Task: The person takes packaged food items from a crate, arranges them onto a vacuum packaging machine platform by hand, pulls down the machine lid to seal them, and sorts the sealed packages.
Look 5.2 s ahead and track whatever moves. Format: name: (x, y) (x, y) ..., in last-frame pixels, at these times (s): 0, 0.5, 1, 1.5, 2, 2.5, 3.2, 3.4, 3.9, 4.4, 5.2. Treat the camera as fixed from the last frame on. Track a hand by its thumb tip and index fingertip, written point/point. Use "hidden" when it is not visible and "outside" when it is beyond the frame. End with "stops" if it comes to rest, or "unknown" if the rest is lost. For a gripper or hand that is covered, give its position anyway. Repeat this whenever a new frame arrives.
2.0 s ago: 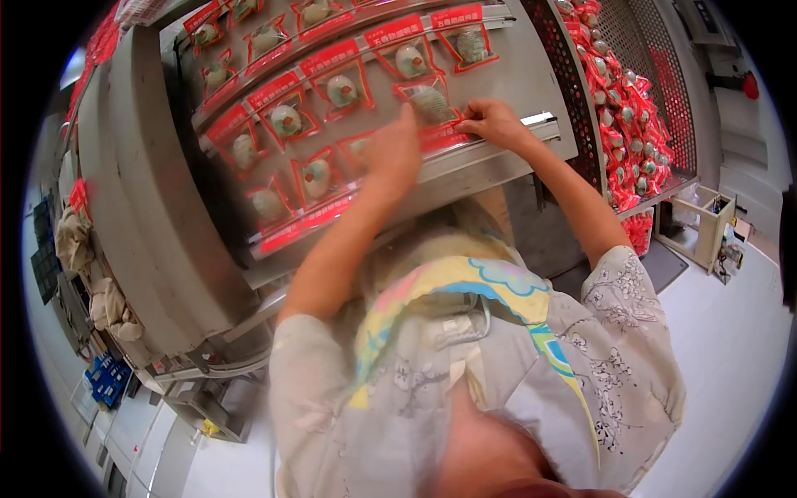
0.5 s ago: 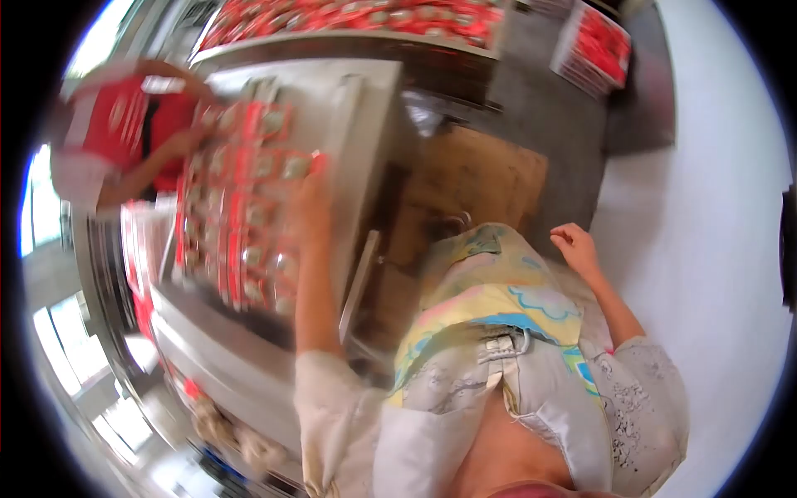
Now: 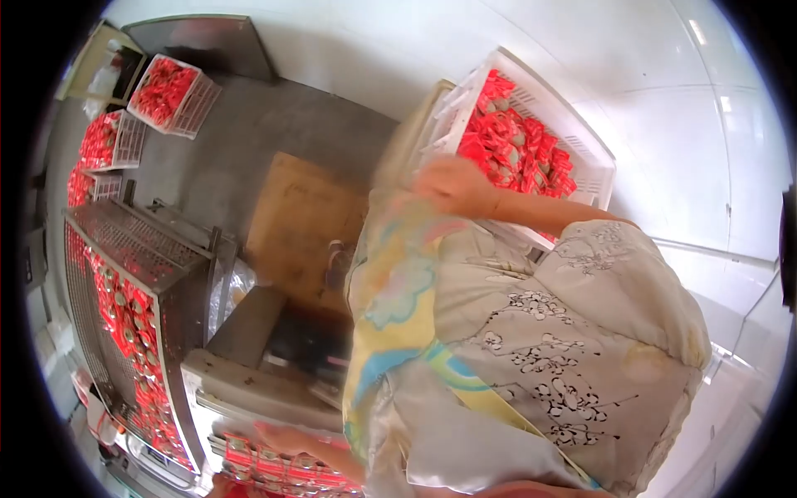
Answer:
red and clear egg packet: hidden hidden (455, 38) (204, 419) (230, 449) (224, 440) (233, 433) (235, 428) (232, 427) (230, 425) (228, 440)
left hand: (263, 428)/(260, 429) (263, 427)/(258, 427) (274, 423)/(258, 421) (260, 438)/(252, 436) (234, 461)/(225, 449) (226, 450)/(221, 441) (237, 439)/(240, 444) (247, 433)/(249, 443) (242, 433)/(247, 449) (243, 439)/(247, 451) (247, 446)/(242, 455)
right hand: (427, 184)/(427, 178) (500, 96)/(504, 91) (489, 25)/(479, 24) (190, 411)/(193, 424) (219, 463)/(216, 472) (215, 449)/(215, 441) (216, 427)/(212, 424) (218, 422)/(214, 420) (216, 420)/(211, 416) (216, 421)/(211, 414) (222, 433)/(219, 440)

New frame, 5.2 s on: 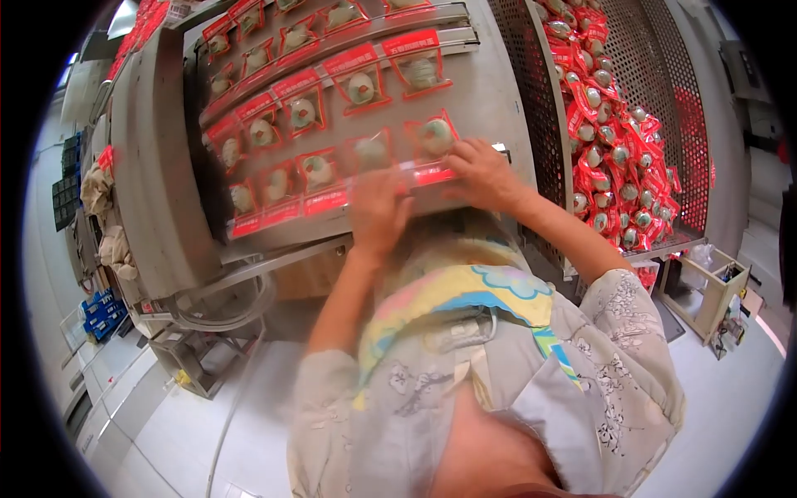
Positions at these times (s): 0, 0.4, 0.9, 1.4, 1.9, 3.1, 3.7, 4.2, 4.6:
steel vacuum machine lid: (143, 174) (143, 174) (143, 174) (137, 192) (147, 196) (230, 104) (309, 102) (223, 129) (223, 129)
left hand: (405, 193)/(406, 176) (389, 247)/(384, 237) (288, 354)/(286, 336) (253, 353)/(249, 343) (256, 353)/(250, 346) (230, 330)/(220, 336) (311, 283)/(300, 288) (212, 326)/(190, 310) (169, 307)/(156, 305)
right hand: (451, 180)/(451, 163) (429, 200)/(432, 192) (267, 360)/(266, 347) (177, 331)/(156, 322) (175, 318)/(169, 310) (329, 344)/(320, 329) (405, 271)/(411, 257) (242, 337)/(230, 305) (176, 277)/(165, 250)

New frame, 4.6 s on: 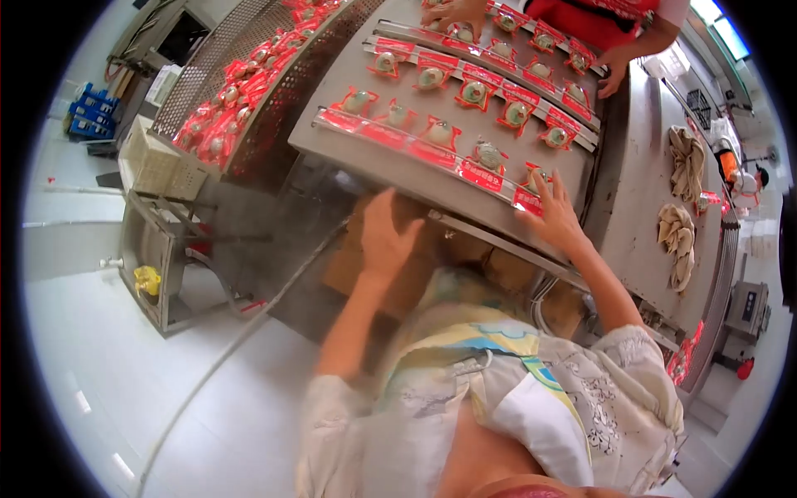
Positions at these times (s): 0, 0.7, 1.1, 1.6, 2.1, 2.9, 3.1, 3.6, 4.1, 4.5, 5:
bunch of red egg packets: (438, 137) (432, 133) (447, 140) (248, 78) (233, 87) hidden hidden hidden hidden hidden hidden
bunch of red egg packets: (473, 91) (473, 91) (473, 91) (473, 91) (473, 91) (473, 91) (486, 117) (458, 95) (453, 88) (311, 61) (262, 70)
left hand: (420, 219)/(392, 189) (412, 114)/(400, 97) (431, 107)/(429, 122) (233, 68)/(238, 69) (221, 91)/(214, 83) (338, 63)/(339, 33) (416, 94)/(415, 53) (432, 86)/(426, 63) (421, 64)/(427, 78) (270, 58)/(277, 63) (240, 67)/(233, 64)
right hand: (517, 213)/(536, 174) (493, 122)/(501, 127) (454, 105)/(441, 117) (244, 68)/(252, 65) (239, 80)/(248, 65) (473, 88)/(511, 82) (528, 124)/(566, 129) (480, 113)/(503, 113) (459, 81)/(462, 77) (314, 46)/(322, 42) (256, 71)/(260, 55)

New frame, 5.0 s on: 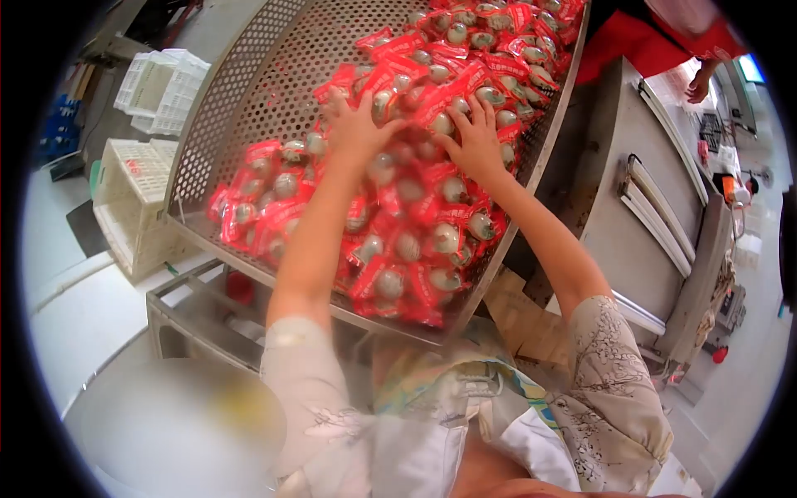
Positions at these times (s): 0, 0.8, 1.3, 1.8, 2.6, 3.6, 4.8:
bunch of red egg packets: hidden hidden hidden (561, 478) (557, 460) (554, 461) (660, 397)
left hand: (402, 120)/(365, 96) (451, 155)/(430, 119) (583, 396)/(598, 388) (567, 460)/(578, 459) (559, 450)/(566, 449) (550, 458)/(560, 459) (655, 396)/(662, 396)
right hand: (439, 138)/(449, 107) (521, 361)/(529, 351) (546, 436)/(544, 432) (546, 477)/(544, 482) (549, 461)/(548, 466) (550, 461)/(555, 463) (656, 399)/(659, 398)

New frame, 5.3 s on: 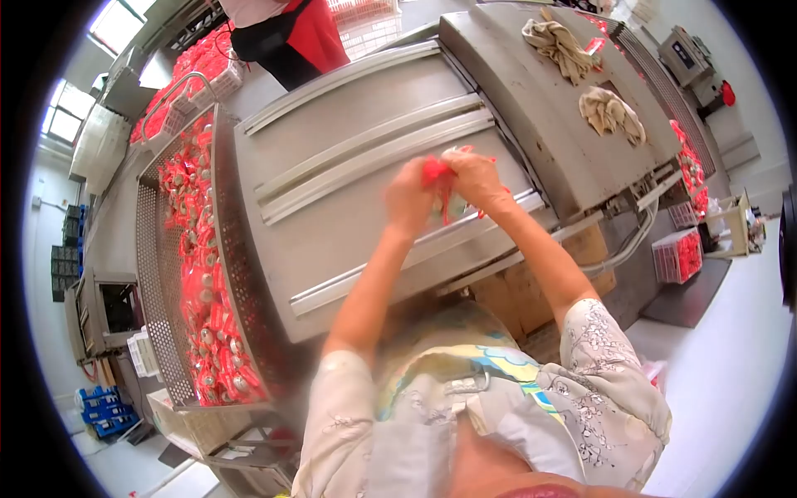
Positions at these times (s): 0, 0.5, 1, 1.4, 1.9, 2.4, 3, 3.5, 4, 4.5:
bunch of red egg packets: (448, 184) (437, 167) (442, 176) (447, 167) stops
red and clear egg packet: hidden hidden (389, 205) (354, 225) (333, 218) (325, 221) (305, 241) (306, 224) (298, 223) (294, 220)
left hand: (437, 179)/(429, 163) (433, 177)/(386, 138) (391, 206)/(365, 196) (349, 223)/(335, 213) (331, 234)/(331, 227) (317, 231)/(323, 230) (283, 238)/(291, 240) (282, 223)/(288, 226) (280, 224)/(283, 227) (357, 168)/(352, 162)
right hand: (446, 172)/(446, 168) (451, 170)/(459, 117) (481, 140)/(481, 134) (367, 207)/(363, 195) (324, 210)/(329, 199) (315, 207)/(321, 203) (308, 220)/(316, 224) (309, 202)/(318, 210) (291, 193)/(297, 189) (355, 231)/(355, 225)

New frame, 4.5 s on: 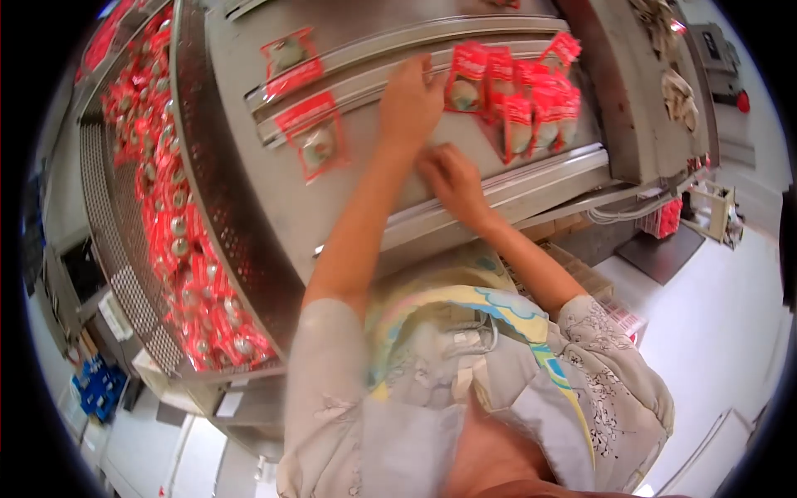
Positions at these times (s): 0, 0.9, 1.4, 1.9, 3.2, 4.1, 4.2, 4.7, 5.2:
red and clear egg packet: (466, 82) (398, 130) (378, 103) (372, 100) (373, 112) stops
red and clear egg packet: (517, 127) (517, 127) (517, 127) (513, 132) (349, 211) (344, 211) (345, 213) (342, 226) (350, 226)
left hand: (434, 74)/(424, 64) (369, 141)/(373, 143) (406, 133)/(391, 102) (422, 143)/(414, 118) (347, 241)/(344, 235) (329, 232)/(322, 221) (328, 234)/(321, 225) (351, 253)/(337, 241) (375, 254)/(370, 247)
right hand: (423, 164)/(425, 156) (405, 105)/(411, 113) (408, 81)/(415, 81) (497, 94)/(512, 84) (374, 222)/(391, 223) (370, 228)/(387, 218) (369, 227)/(384, 216) (426, 162)/(435, 143) (522, 116)/(533, 102)

